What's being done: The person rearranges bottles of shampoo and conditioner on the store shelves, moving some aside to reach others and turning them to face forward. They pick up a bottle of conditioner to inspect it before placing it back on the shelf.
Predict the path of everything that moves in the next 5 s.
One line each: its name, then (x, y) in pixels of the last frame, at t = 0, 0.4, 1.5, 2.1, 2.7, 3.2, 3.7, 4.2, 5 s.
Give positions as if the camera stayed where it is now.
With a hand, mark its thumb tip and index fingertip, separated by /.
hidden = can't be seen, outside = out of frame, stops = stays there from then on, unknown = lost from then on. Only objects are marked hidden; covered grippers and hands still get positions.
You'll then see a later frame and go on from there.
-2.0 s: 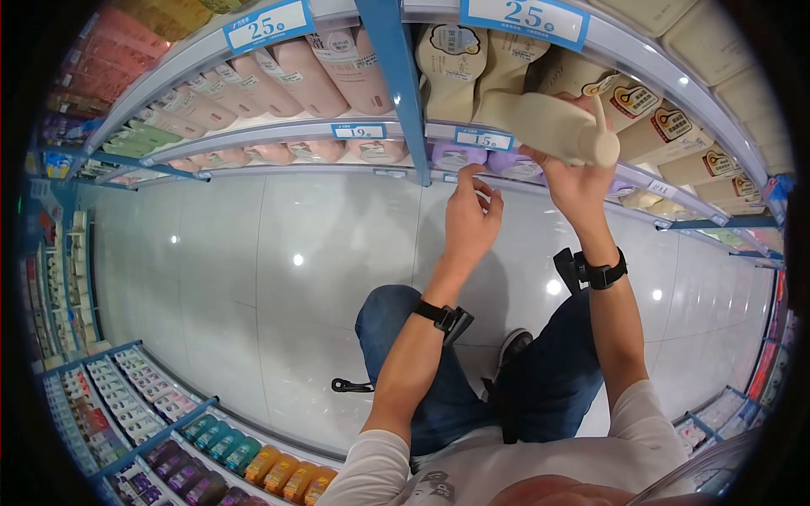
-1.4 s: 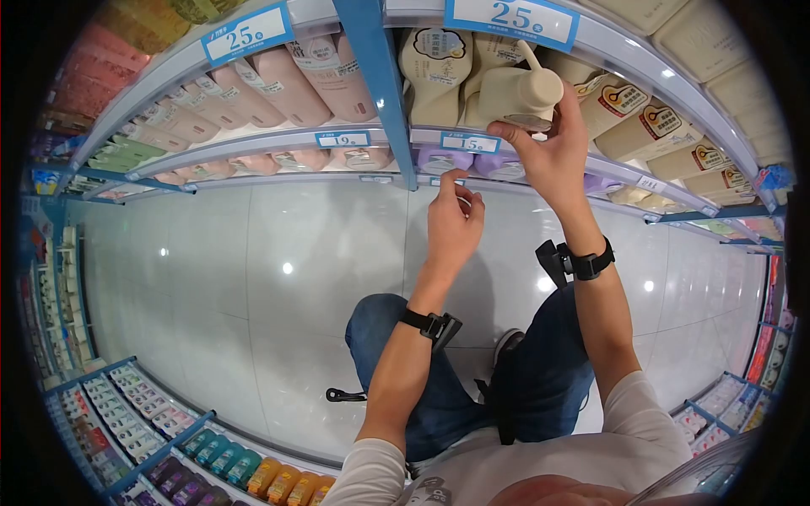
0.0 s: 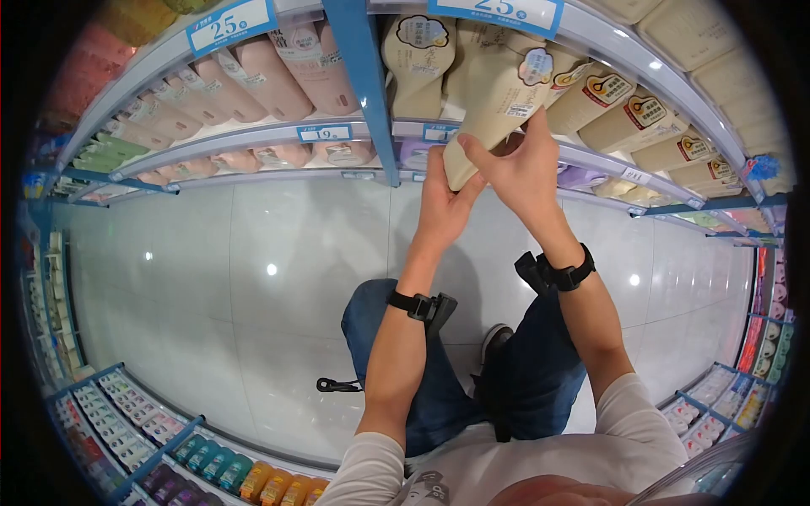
curvy cream pump bottle with shiny sticker: (499, 105) (492, 91) (488, 66) (484, 70) stops
cream bottle with red and yellow label: (564, 73) (564, 73) (564, 73) (564, 73) (564, 73) (564, 73) (551, 85) (539, 85) (537, 89)
left hand: (484, 171)/(465, 154) (478, 163)/(451, 131) (487, 188)/(465, 142) (487, 185)/(471, 147) (481, 189)/(479, 158) (482, 190)/(483, 165) (482, 188)/(482, 167) stops
right hand: (465, 140)/(507, 109) (468, 113)/(497, 87) (461, 84)/(514, 57) (465, 87)/(505, 68) (514, 120)/(529, 102) (543, 114)/(564, 101) (587, 64)/(571, 78) (585, 51)/(579, 64) (573, 51)/(572, 63)

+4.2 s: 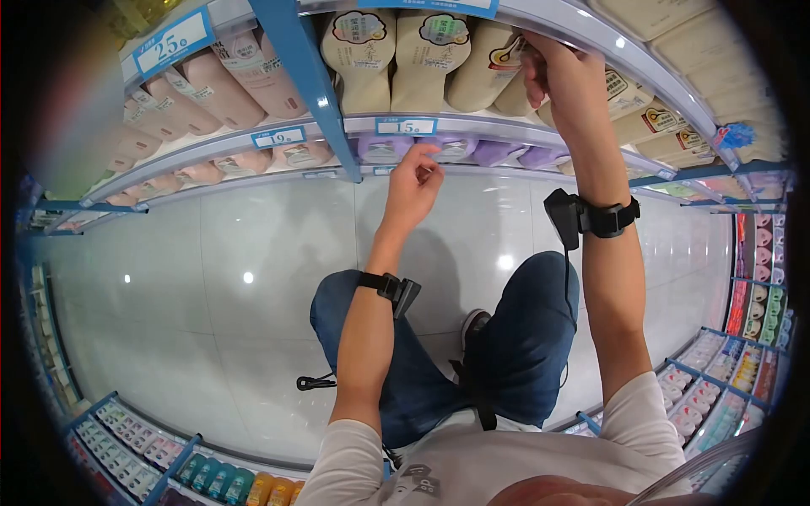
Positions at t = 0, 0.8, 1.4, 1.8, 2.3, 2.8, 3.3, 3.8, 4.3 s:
cream bottle with red and yellow label: (516, 94) (516, 94) (516, 94) (516, 94) (539, 80) stops
left hand: (440, 172)/(438, 153) (435, 174)/(437, 157) (435, 174)/(440, 162) (437, 174)/(443, 164) stops
right hand: (534, 28)/(528, 42) (521, 29)/(521, 41) (518, 31)/(520, 36) (517, 53)/(530, 62) (583, 54)/(575, 58) (583, 54)/(577, 69) (586, 61)/(583, 73) (586, 57)/(584, 75) (587, 57)/(577, 80)

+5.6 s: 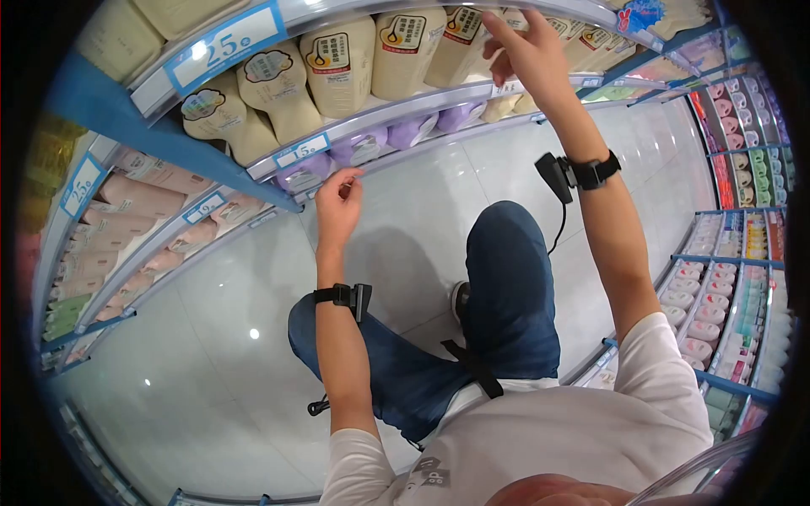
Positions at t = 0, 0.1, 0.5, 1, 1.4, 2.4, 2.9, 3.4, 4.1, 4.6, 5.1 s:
left hand: (356, 183)/(360, 174) (357, 184)/(361, 175) (355, 184)/(359, 175) (360, 185)/(364, 176) (413, 179)/(418, 173) (562, 157)/(567, 145) (522, 149)/(522, 145) (435, 129)/(424, 119) (363, 88)/(311, 82) (376, 52)/(302, 37) (371, 44)/(312, 42)
right hand: (492, 19)/(495, 8) (487, 9)/(483, 16) (488, 8)/(493, 26) (494, 8)/(500, 27) (536, 43)/(524, 30) (579, 66)/(580, 44) (557, 41)/(557, 26) (489, 103)/(475, 57) (449, 53)/(451, 6) (425, 41)/(420, 19) (425, 19)/(433, 48)

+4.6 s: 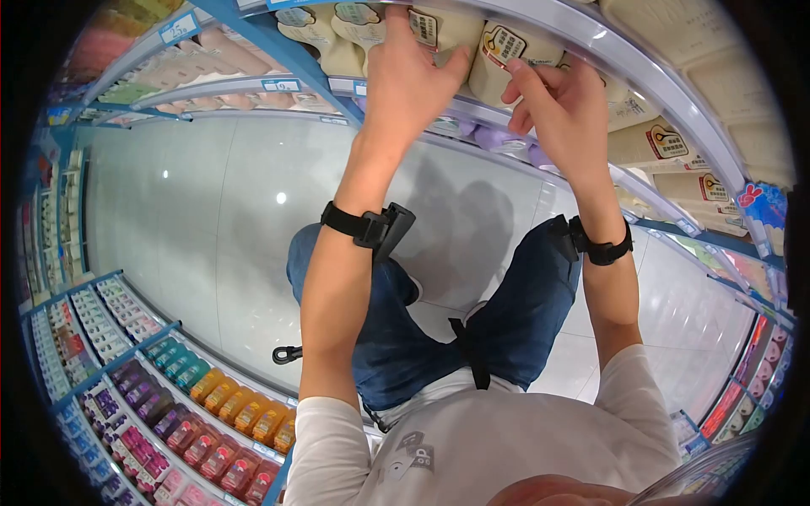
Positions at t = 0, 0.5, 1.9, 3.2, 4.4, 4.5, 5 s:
cream bottle with red and yellow label: hidden hidden hidden (570, 90) (554, 87) (556, 85) (563, 88)
left hand: (469, 50)/(410, 1) (468, 40)/(417, 10) (464, 48)/(416, 9) (478, 116)/(477, 98) (470, 132)/(473, 117) (465, 134)/(470, 118) (471, 141)/(477, 128)
right hand: (516, 66)/(539, 44) (532, 46)/(524, 78) (522, 21)/(520, 55) (583, 87)/(590, 79) (596, 67)/(598, 102) (595, 77)/(589, 101) (636, 107)/(652, 100)

